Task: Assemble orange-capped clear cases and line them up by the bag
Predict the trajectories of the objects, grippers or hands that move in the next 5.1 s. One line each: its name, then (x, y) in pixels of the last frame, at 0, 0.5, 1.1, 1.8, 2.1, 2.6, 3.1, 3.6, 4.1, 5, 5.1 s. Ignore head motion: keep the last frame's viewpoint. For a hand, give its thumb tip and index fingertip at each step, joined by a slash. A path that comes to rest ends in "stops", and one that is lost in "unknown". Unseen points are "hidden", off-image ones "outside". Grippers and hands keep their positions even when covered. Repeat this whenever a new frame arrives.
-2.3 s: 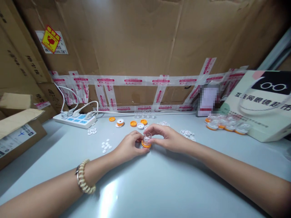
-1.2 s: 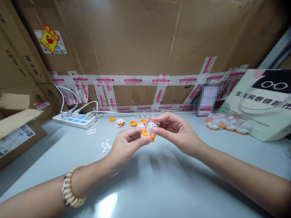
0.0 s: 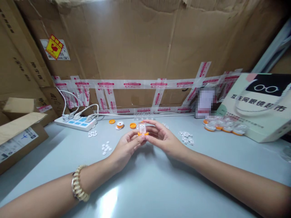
clear case with orange cap: (143, 131) (160, 117) hidden hidden hidden (200, 122) stops
left hand: (145, 136)/(145, 132) (145, 136)/(142, 132) (151, 142)/(148, 140) (136, 130)/(139, 130) (102, 120)/(103, 121) (103, 125)/(108, 123) (92, 135)/(94, 136) (123, 139)/(124, 142) (137, 150)/(140, 147) (87, 132)/(89, 133) (86, 131)/(88, 132)
right hand: (146, 137)/(142, 122) (159, 124)/(156, 112) (199, 122)/(199, 120) (194, 118)/(195, 118) (179, 113)/(180, 114) (167, 120)/(169, 121) (165, 122)/(167, 123) (151, 135)/(151, 138) (147, 146)/(145, 150) stops

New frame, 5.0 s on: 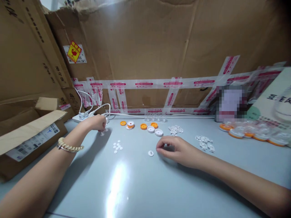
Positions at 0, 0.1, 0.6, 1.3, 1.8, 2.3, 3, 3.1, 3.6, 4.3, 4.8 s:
orange round cap: (123, 123) (123, 123) (123, 123) (123, 123) (124, 123) (148, 141) (152, 153) stops
left hand: (100, 129)/(102, 131) (100, 129)/(101, 130) (99, 133)/(103, 134) (105, 129)/(105, 130) (124, 125)/(124, 125) (148, 145)/(152, 134) (154, 160)/(156, 153) (154, 160)/(155, 149) (110, 140)/(114, 141) (103, 142)/(104, 145) (105, 140)/(107, 142)
right hand: (159, 151)/(158, 154) (159, 151)/(158, 154) (160, 150)/(158, 154) (160, 150)/(158, 154) (160, 150)/(158, 153) (161, 142)/(160, 145) (161, 145)/(159, 148) (161, 145)/(159, 149) stops

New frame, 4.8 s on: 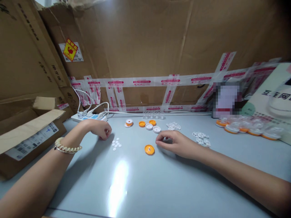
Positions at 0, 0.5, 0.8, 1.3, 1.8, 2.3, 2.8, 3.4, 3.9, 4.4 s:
tiny white gear: hidden hidden (118, 117) hidden hidden hidden (148, 147) hidden hidden hidden
left hand: (104, 138)/(105, 140) (103, 132)/(104, 133) (116, 121)/(116, 120) (145, 146)/(145, 146) (148, 146)/(149, 149) (147, 147)/(151, 150) (147, 146)/(149, 145) (149, 148)/(152, 146) (149, 148)/(153, 148) (148, 150)/(152, 150)
right hand: (158, 143)/(158, 146) (158, 143)/(158, 146) (157, 142)/(157, 145) (153, 154)/(151, 146) (151, 152)/(152, 149) (152, 153)/(150, 148) (153, 154)/(150, 135) (153, 149)/(151, 145) (153, 149)/(151, 146) (153, 150)/(151, 149)

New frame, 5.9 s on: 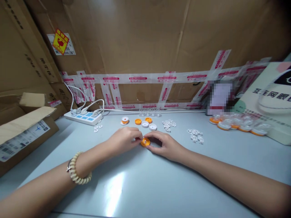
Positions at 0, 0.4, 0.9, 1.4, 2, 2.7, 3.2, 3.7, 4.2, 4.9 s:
left hand: (138, 140)/(141, 142) (140, 143)/(144, 146) (128, 132)/(131, 134) (113, 144)/(116, 144) (116, 140)/(122, 141) (127, 143)/(130, 142) (125, 139)/(128, 141) (148, 139)/(146, 139) (145, 148)/(144, 141) (147, 147)/(146, 143)
right hand: (148, 146)/(143, 140) (148, 146)/(143, 140) (147, 148)/(144, 140) (147, 148)/(145, 138) (147, 148)/(146, 138) (148, 143)/(146, 137) (149, 139)/(148, 136) (151, 140)/(147, 140) (151, 141)/(150, 143) (150, 143)/(147, 145)

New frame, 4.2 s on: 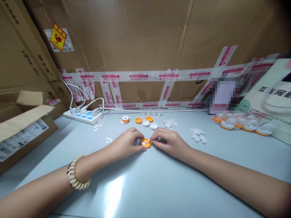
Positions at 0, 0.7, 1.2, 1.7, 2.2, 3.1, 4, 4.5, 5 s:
orange round cap: (139, 121) (139, 121) (139, 121) (139, 121) (139, 121) (139, 121) (139, 121) (144, 138) (135, 133)
left hand: (147, 148)/(145, 141) (148, 147)/(148, 143) (148, 147)/(148, 142) (150, 148)/(148, 143) (106, 121)/(107, 122) (125, 123)/(128, 121) (141, 124)/(142, 119) (142, 139)/(145, 134) (136, 137)/(138, 132)
right hand: (152, 140)/(151, 143) (152, 143)/(148, 145) (153, 144)/(148, 146) (153, 145)/(150, 145) (150, 149)/(146, 140) (149, 148)/(146, 143) stops

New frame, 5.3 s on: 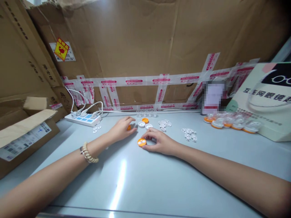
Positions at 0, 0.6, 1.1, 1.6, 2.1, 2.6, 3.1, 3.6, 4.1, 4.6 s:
orange round cap: (142, 142) (142, 142) (144, 137) (144, 135) (144, 136) (144, 137) (143, 138) (142, 141) (141, 145) (140, 145)
white round cap: (141, 124) (135, 133) (137, 136) (138, 134) (139, 136) (141, 137) (141, 138) (139, 141) stops
left hand: (137, 128)/(137, 122) (135, 135)/(140, 130) (139, 139)/(140, 134) (138, 134)/(141, 131) (140, 140)/(143, 131) (141, 141)/(145, 134) (142, 141)/(144, 135) (142, 146)/(146, 141) (143, 148)/(142, 138) (128, 139)/(128, 131)
right hand: (144, 147)/(141, 141) (144, 147)/(141, 141) (145, 142)/(143, 136) (143, 140)/(143, 134) (142, 142)/(143, 136) (142, 144)/(141, 137) (140, 144)/(140, 138) (140, 144)/(142, 141) (142, 145)/(139, 141) (141, 147)/(140, 138)

